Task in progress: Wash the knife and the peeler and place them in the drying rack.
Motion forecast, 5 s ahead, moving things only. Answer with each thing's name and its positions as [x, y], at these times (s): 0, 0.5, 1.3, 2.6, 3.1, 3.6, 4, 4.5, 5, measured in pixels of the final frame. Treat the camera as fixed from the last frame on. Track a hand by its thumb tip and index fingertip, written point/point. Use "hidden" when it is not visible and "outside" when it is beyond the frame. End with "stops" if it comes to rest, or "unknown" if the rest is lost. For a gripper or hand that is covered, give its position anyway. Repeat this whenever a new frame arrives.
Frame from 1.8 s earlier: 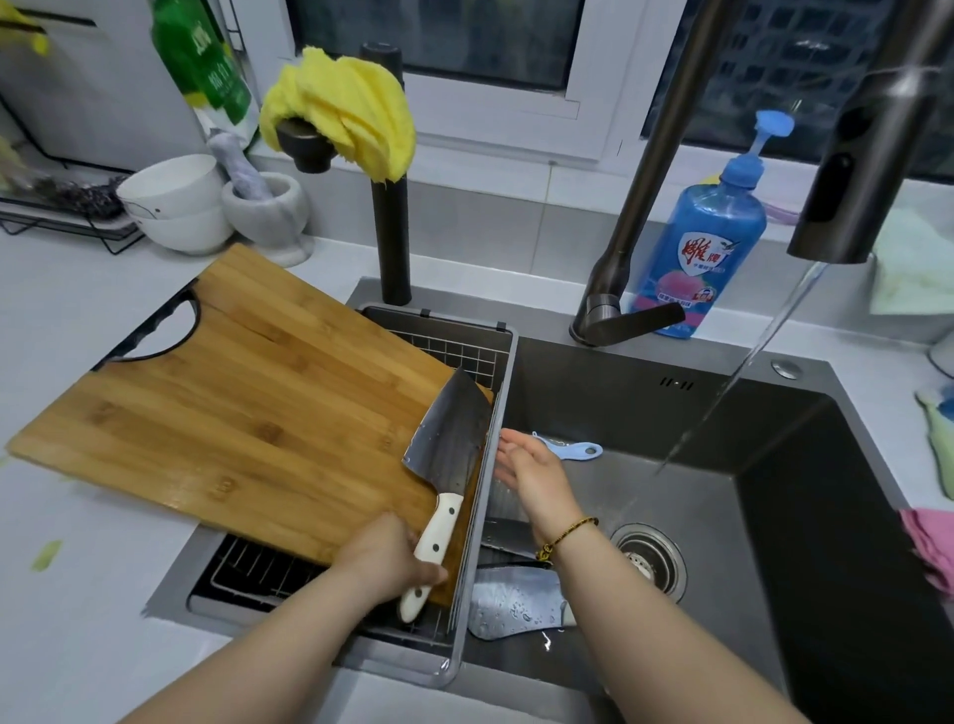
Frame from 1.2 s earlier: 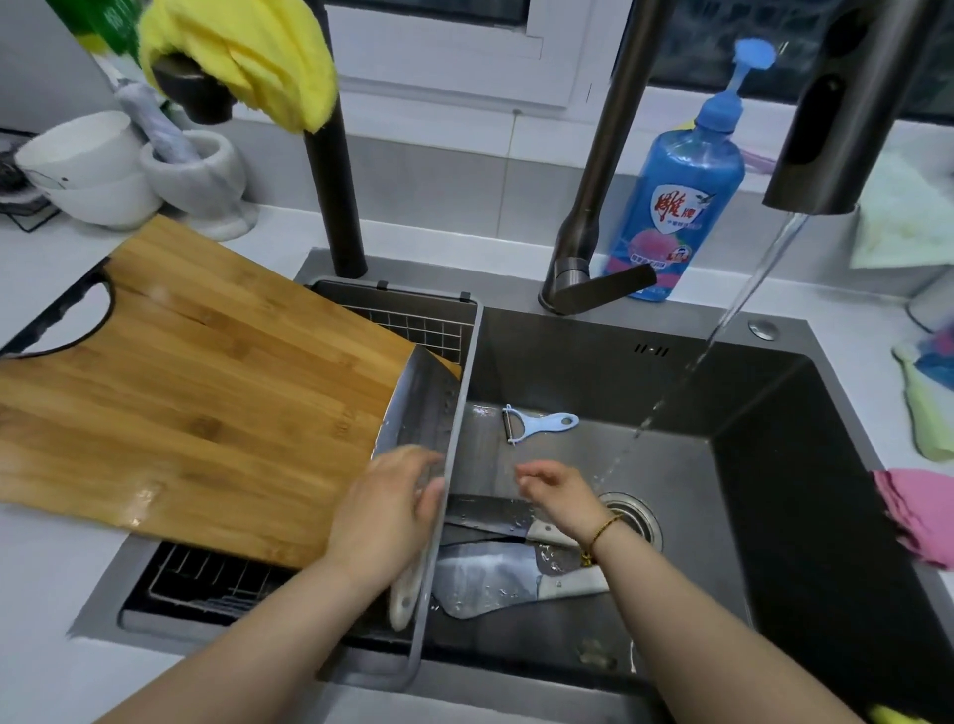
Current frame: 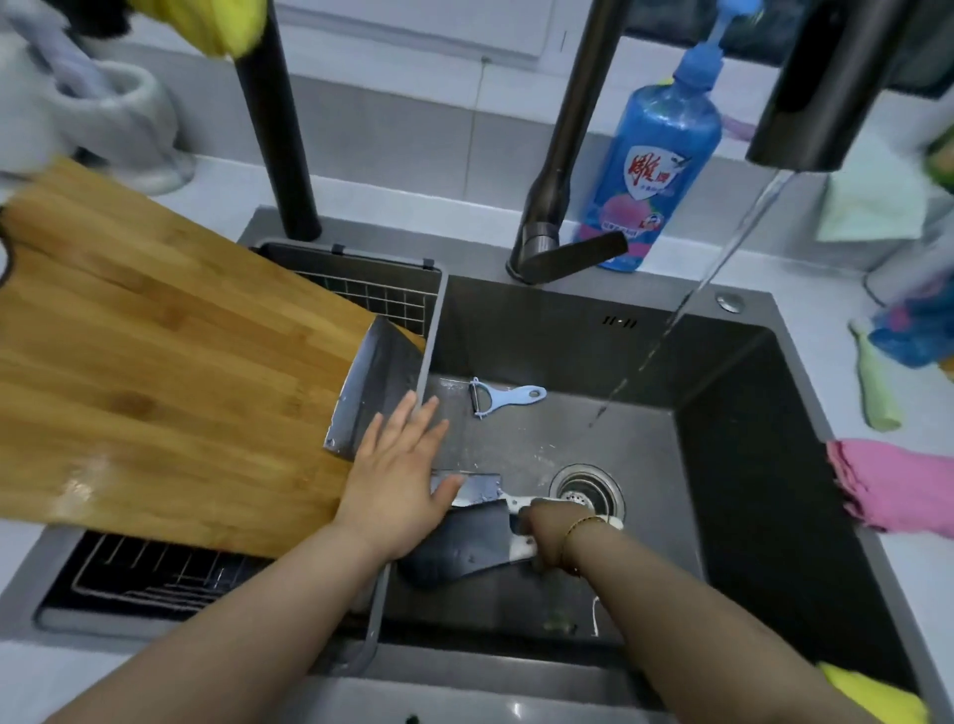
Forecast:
rounded white-handled cleaver: [489, 539] [545, 495] [656, 470] [648, 487] [600, 470] [594, 464] [589, 458] [581, 466] [588, 468]
yellow and green sponge: [872, 696] [872, 696] [872, 696] outside [639, 439] [636, 417] [623, 417] [588, 450] [649, 433]
left hand: [469, 454]/[450, 393] [464, 456]/[452, 399] [601, 548]/[584, 530] [590, 536]/[563, 514] [551, 523]/[528, 491] [545, 515]/[539, 470] [541, 507]/[527, 470] [535, 508]/[524, 470] [536, 515]/[520, 484]
right hand: [531, 553]/[524, 524] [599, 540]/[595, 509] [622, 499]/[593, 494] outside [623, 502]/[648, 460] [637, 420]/[654, 375] [629, 413]/[630, 385] [598, 445]/[591, 415] [656, 430]/[666, 405]

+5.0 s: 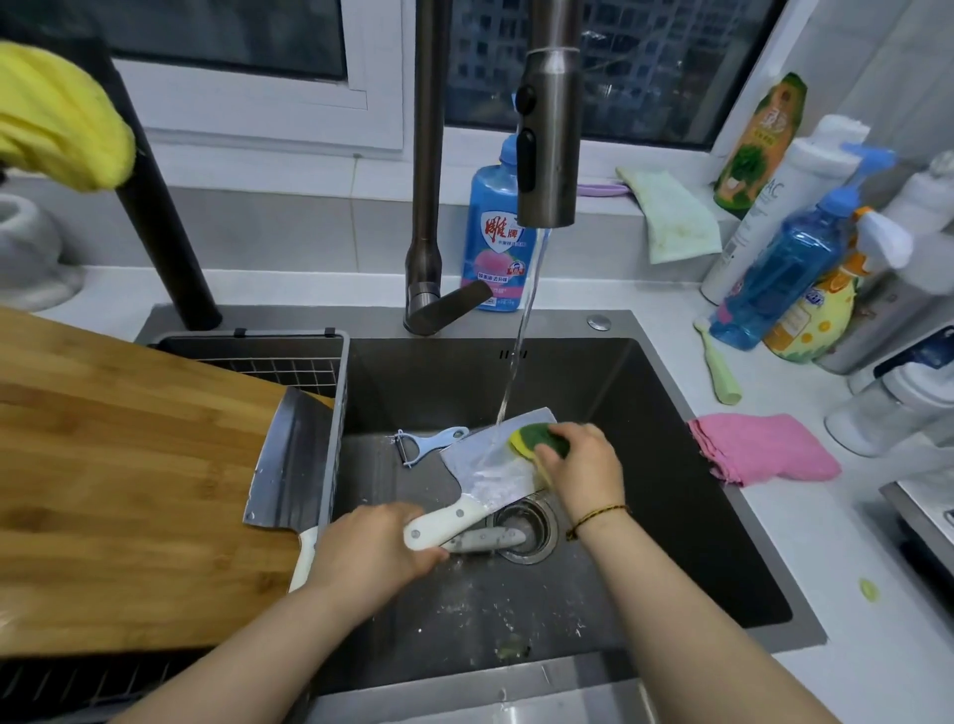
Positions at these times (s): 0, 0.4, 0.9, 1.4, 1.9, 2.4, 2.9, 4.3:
rounded white-handled cleaver: [484, 481] [480, 488] [466, 488] [469, 466] [477, 468] [493, 460] [477, 450] [503, 475]
yellow and green sponge: [538, 442] [542, 449] [520, 444] [490, 455] [527, 434] [533, 436] [499, 458] [674, 575]
left hand: [448, 535]/[433, 511] [447, 558]/[419, 513] [427, 501]/[448, 536] [422, 481]/[452, 520] [428, 483]/[461, 524] [441, 467]/[473, 515] [440, 467]/[465, 508] [468, 512]/[468, 542]
right hand: [539, 437]/[547, 415] [539, 442]/[554, 415] [517, 434]/[528, 411] [487, 452]/[492, 416] [525, 419]/[531, 394] [531, 422]/[537, 396] [500, 438]/[501, 411] [667, 555]/[667, 543]

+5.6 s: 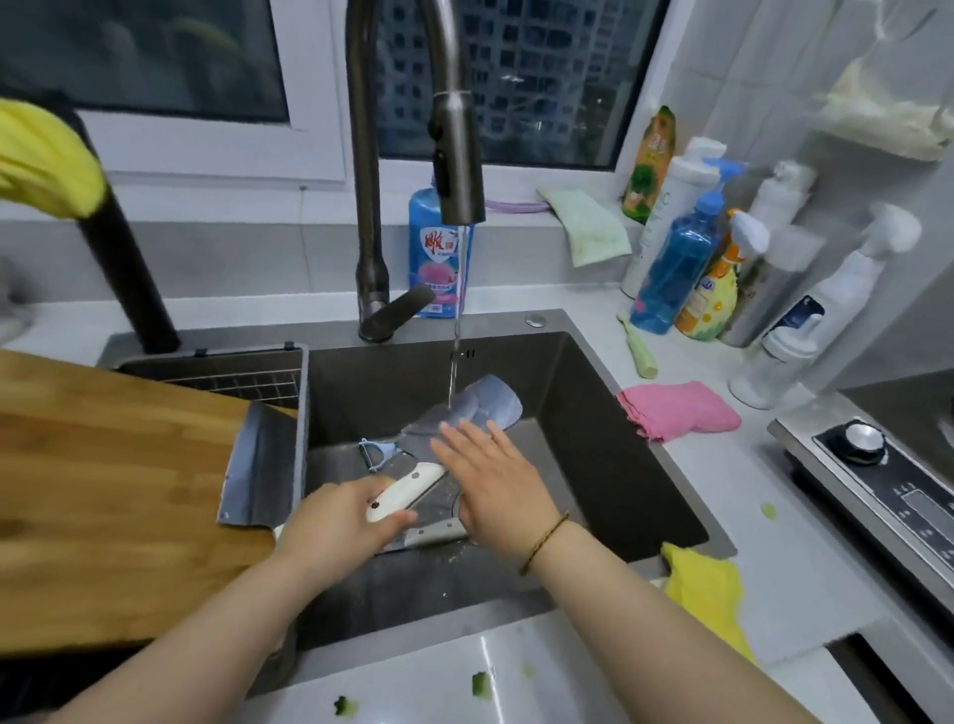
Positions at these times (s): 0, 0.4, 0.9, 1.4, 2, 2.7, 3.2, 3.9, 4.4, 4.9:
rounded white-handled cleaver: [444, 442] [419, 418] [417, 435] [424, 422] [465, 436] [459, 419] [452, 424] [435, 409] [319, 406] [219, 462]
left hand: [419, 496]/[409, 461] [394, 475]/[388, 441] [387, 475]/[380, 448] [394, 477]/[372, 462] [383, 462]/[388, 466] [467, 473]/[472, 396] [448, 461]/[460, 393] [421, 468]/[418, 457] [357, 501]/[357, 508] [240, 539]/[228, 555]
right hand: [456, 477]/[429, 414] [426, 462]/[399, 401] [451, 434]/[435, 378] [422, 432]/[433, 432] [443, 469]/[453, 477] [476, 448]/[488, 432] [476, 524]/[491, 479] [427, 429]/[435, 447] [315, 420]/[297, 449] [290, 456]/[270, 460]

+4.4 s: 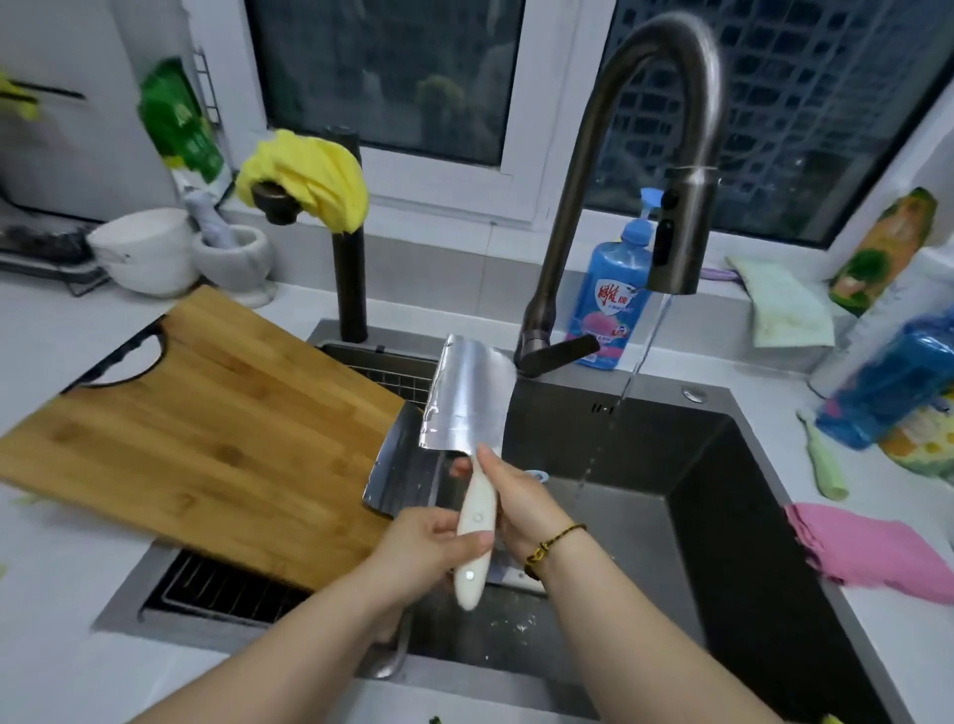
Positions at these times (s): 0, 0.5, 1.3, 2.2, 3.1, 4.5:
rounded white-handled cleaver: [471, 430] [376, 454] [394, 474] [391, 464] stops
narrow white-handled chef's knife: [501, 573] [501, 573] [501, 573] [482, 559] [548, 511] [630, 547]
left hand: [490, 535]/[491, 542] [378, 529]/[368, 540] [409, 536]/[391, 548] [449, 512]/[434, 478] [457, 482]/[448, 431] [562, 581]/[563, 542]
right hand: [469, 444]/[449, 467] [435, 468]/[417, 466] [446, 478]/[426, 478] [500, 580]/[516, 564] [585, 553]/[586, 545] [808, 666]/[817, 635]

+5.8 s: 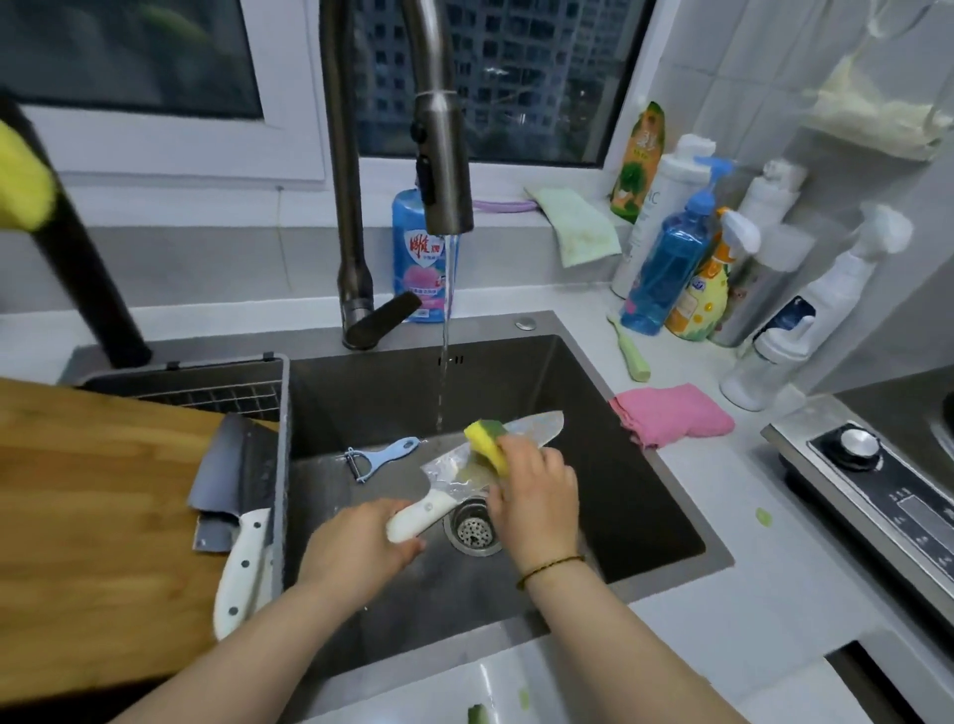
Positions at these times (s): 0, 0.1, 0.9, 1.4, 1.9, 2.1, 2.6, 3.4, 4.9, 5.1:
narrow white-handled chef's knife: [470, 473] [452, 466] [427, 454] [420, 462] [430, 459] [425, 464] [422, 462] [411, 453] [418, 463] [415, 455]
yellow and green sponge: [487, 443] [470, 443] [434, 427] [432, 428] [485, 408] [437, 433] [429, 433] [437, 434] [444, 401] [444, 397]
left hand: [426, 524]/[423, 486] [415, 517]/[414, 481] [399, 501]/[396, 473] [384, 508]/[371, 483] [390, 508]/[379, 482] [390, 513]/[374, 470] [388, 506]/[371, 482] [376, 475]/[384, 508] [388, 481]/[391, 514] [384, 482]/[385, 513]
right hand: [476, 520]/[488, 464] [440, 517]/[448, 478] [450, 448]/[444, 441] [448, 434]/[442, 427] [496, 416]/[493, 407] [452, 454]/[448, 445] [438, 463]/[435, 458] [443, 452]/[442, 435] [444, 422]/[453, 411] [443, 422]/[456, 424]

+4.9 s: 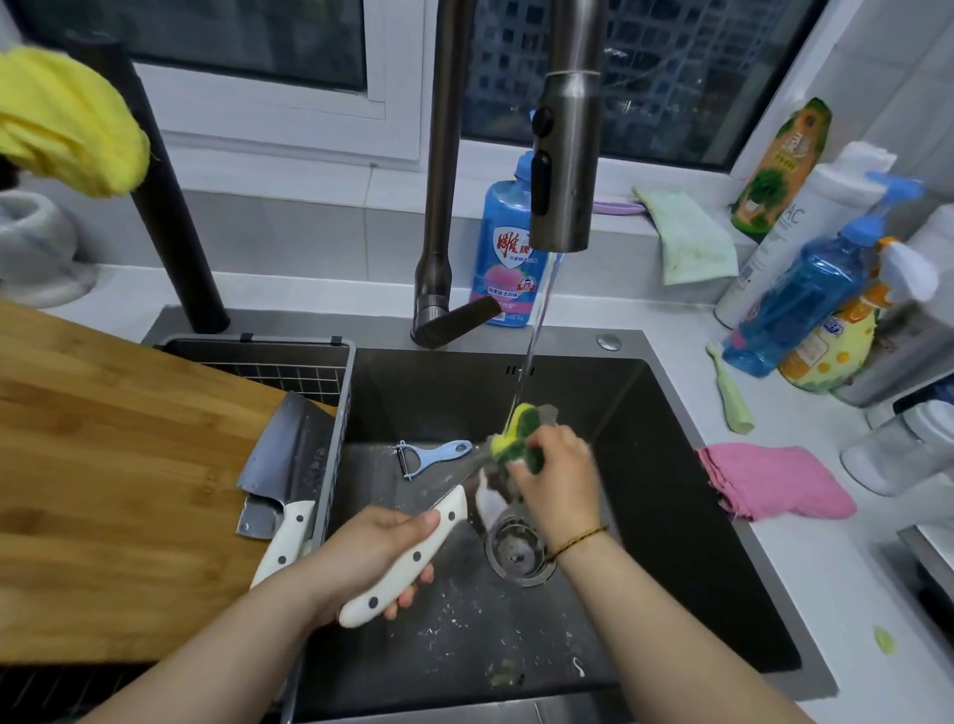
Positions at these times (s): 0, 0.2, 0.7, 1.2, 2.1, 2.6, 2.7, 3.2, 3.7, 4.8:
narrow white-handled chef's knife: [475, 497] [474, 487] [487, 492] [477, 480] [466, 478] [462, 485] [461, 485] [462, 488] [463, 483] [539, 540]
yellow and green sponge: [517, 437] [517, 434] [551, 429] [513, 431] [512, 433] [473, 469] [510, 449] [493, 462] [469, 472] outside
left hand: [441, 512]/[438, 549] [437, 511]/[432, 547] [444, 519]/[436, 556] [446, 522]/[434, 552] [432, 520]/[425, 496] [420, 519]/[418, 481] [423, 518]/[420, 478] [420, 547]/[413, 511] [422, 524]/[419, 482] [480, 586]/[479, 538]
right hand: [510, 450]/[521, 439] [509, 450]/[523, 457] [543, 429]/[556, 431] [505, 463]/[516, 454] [521, 455]/[520, 421] [497, 518]/[481, 499] [527, 484]/[514, 467] [513, 498]/[497, 487] [478, 497]/[472, 471] outside

